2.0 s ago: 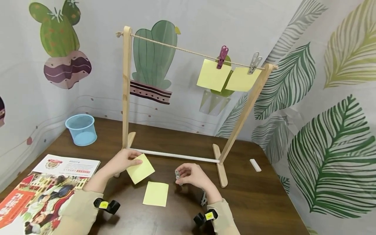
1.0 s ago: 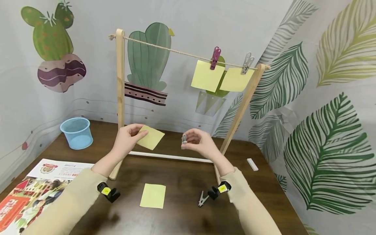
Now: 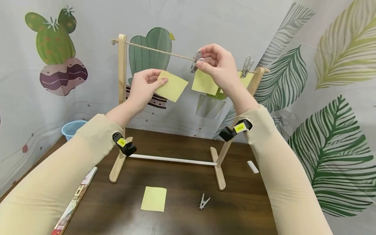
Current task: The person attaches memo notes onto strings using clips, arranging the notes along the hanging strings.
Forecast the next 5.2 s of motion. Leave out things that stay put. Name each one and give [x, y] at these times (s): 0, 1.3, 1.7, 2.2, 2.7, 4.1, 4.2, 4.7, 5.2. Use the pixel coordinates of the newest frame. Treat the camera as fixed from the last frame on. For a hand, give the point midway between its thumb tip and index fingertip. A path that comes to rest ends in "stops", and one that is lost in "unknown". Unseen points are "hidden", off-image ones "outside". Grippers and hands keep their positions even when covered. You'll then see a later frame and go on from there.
yellow memo note: [172, 86] [179, 75] [179, 75] [179, 76] [179, 74] stops
gray clothespin clip: [196, 62] [187, 52] [185, 55] stops
left hand: [168, 76] [175, 65] [174, 64] [175, 65] [174, 67] [163, 87] [161, 91] [163, 115] [160, 140]
right hand: [198, 57] [187, 44] [185, 49] [184, 50] [184, 47] [195, 56] [197, 60] [205, 97] [208, 140]

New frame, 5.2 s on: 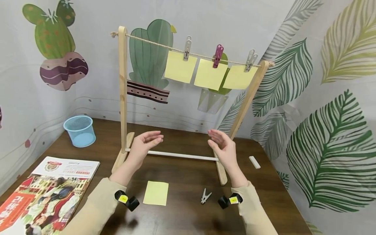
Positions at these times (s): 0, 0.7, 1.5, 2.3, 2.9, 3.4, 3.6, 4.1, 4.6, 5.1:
gray clothespin clip: [205, 196] [205, 196] [205, 196] [207, 195] [204, 186] [207, 183] [207, 181] [207, 181] [206, 180] [204, 178]
left hand: [161, 136] [168, 170] [162, 193] [161, 193] [161, 193] [163, 188] [163, 185] [162, 185] [162, 185] [162, 178]
right hand: [211, 136] [210, 170] [206, 192] [207, 195] [206, 187] [205, 180] [205, 178] [206, 179] [205, 179] [204, 176]

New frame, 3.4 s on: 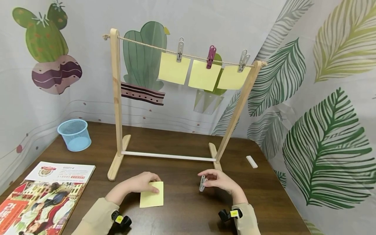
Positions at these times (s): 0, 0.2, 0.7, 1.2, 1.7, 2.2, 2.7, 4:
yellow memo note: [152, 195] [151, 195] [151, 195] [151, 194] [152, 189] [150, 172] [149, 146] [140, 67]
gray clothespin clip: [203, 183] [203, 182] [203, 182] [202, 181] [201, 179] [194, 166] [181, 139] [143, 28]
left hand: [160, 190] [160, 188] [159, 187] [159, 187] [159, 180] [155, 163] [149, 137] [132, 57]
right hand: [202, 181] [202, 179] [203, 180] [202, 180] [201, 177] [193, 165] [181, 138] [142, 22]

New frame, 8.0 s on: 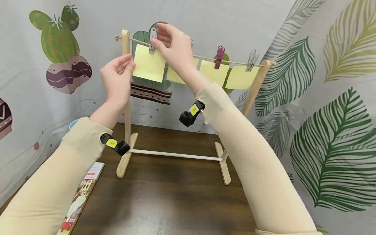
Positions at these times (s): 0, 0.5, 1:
left hand: [134, 57] [130, 67] [135, 91]
right hand: [154, 32] [165, 44] [182, 78]

